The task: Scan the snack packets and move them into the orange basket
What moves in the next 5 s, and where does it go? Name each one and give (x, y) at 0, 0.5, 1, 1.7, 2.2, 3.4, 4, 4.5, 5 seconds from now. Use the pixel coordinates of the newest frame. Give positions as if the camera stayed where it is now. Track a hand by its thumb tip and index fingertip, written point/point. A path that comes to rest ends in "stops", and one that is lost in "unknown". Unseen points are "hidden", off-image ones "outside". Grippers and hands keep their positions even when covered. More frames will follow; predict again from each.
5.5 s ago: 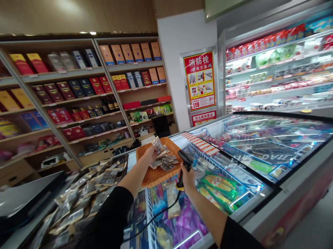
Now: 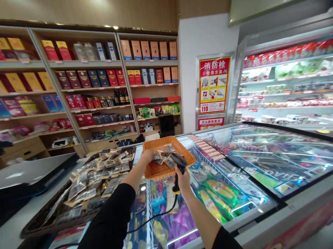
black handheld barcode scanner: (180, 167) (179, 167) (169, 178) (166, 179) (170, 179) (186, 165) (161, 179) (164, 178) (169, 177)
clear snack packet with tan edges: (157, 156) (156, 152) (149, 156) (151, 156) (110, 147) hidden hidden hidden hidden
clear snack packet with tan edges: hidden hidden hidden hidden hidden (168, 159) (146, 159) (147, 159) (111, 152)
left hand: (154, 155)/(155, 153) (155, 154)/(155, 154) (149, 158)/(147, 159) (149, 158)/(149, 157) (109, 159)/(115, 147) (170, 161)/(168, 161) (146, 158)/(144, 156) (146, 158)/(145, 155) (114, 159)/(120, 151)
right hand: (175, 166)/(177, 172) (174, 166)/(175, 171) (165, 182)/(167, 187) (161, 184)/(164, 188) (165, 181)/(168, 186) (181, 164)/(182, 171) (157, 184)/(160, 187) (160, 183)/(162, 187) (164, 179)/(167, 185)

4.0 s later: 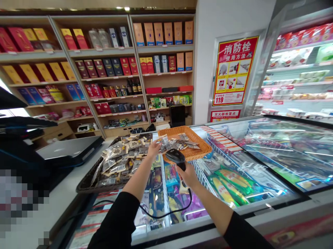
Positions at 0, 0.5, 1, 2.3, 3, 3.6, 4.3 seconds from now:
black handheld barcode scanner: (178, 161) (182, 161) (186, 161) (197, 153) (184, 162) (184, 162) (188, 163)
clear snack packet with tan edges: (163, 144) (164, 144) (135, 134) hidden hidden hidden hidden
clear snack packet with tan edges: hidden hidden hidden hidden (166, 143) (168, 143) (127, 151)
left hand: (164, 143)/(161, 141) (164, 143)/(162, 140) (137, 141)/(142, 134) unknown
right hand: (176, 166)/(178, 168) (178, 165)/(179, 169) (182, 162)/(184, 167) (193, 152)/(194, 157) (181, 166)/(183, 170) (181, 166)/(183, 171) (183, 164)/(186, 169)

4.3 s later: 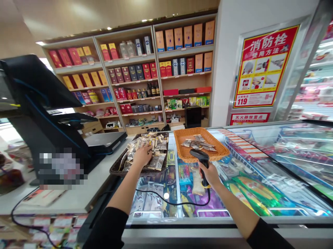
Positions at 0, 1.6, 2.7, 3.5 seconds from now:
black handheld barcode scanner: (202, 161) (214, 152) (193, 157) (192, 158)
right hand: (197, 161)/(200, 167) (210, 152)/(211, 156) (191, 161)/(191, 163) (189, 162)/(191, 166)

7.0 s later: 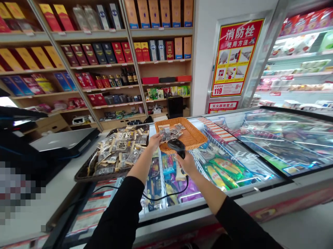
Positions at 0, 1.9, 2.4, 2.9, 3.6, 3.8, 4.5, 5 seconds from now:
black handheld barcode scanner: (179, 149) (194, 143) (197, 140) (191, 144) (191, 148) (191, 147) (186, 149) (188, 150)
clear snack packet with tan edges: hidden (173, 132) (177, 134) (171, 133) (173, 138) (172, 134) (169, 133) (165, 130)
left hand: (165, 134)/(165, 134) (174, 133)/(173, 133) (178, 138)/(178, 130) (173, 137)/(164, 127) (174, 139)/(171, 138) (171, 135)/(169, 136) (168, 133)/(166, 135) (161, 130)/(162, 130)
right hand: (175, 155)/(177, 158) (190, 142)/(191, 148) (193, 139)/(194, 145) (187, 144)/(187, 149) (187, 149)/(188, 153) (186, 150)/(188, 154) stops

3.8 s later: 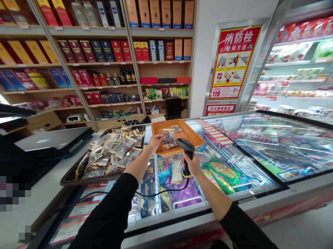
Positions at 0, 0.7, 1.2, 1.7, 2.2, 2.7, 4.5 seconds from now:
clear snack packet with tan edges: (168, 136) (165, 134) (161, 132) (114, 142) hidden hidden hidden
clear snack packet with tan edges: (170, 145) (170, 145) (170, 145) (170, 145) (170, 145) (173, 144) (128, 136)
left hand: (167, 136)/(165, 138) (164, 135)/(162, 136) (157, 131)/(158, 131) (110, 146)/(114, 143) (160, 141)/(164, 139) (175, 142)/(171, 140) (121, 137)/(123, 130)
right hand: (182, 153)/(184, 157) (179, 156)/(180, 160) (180, 154)/(182, 159) (180, 155)/(182, 160) (186, 147)/(188, 154) (184, 146)/(186, 151) (180, 155)/(182, 158)

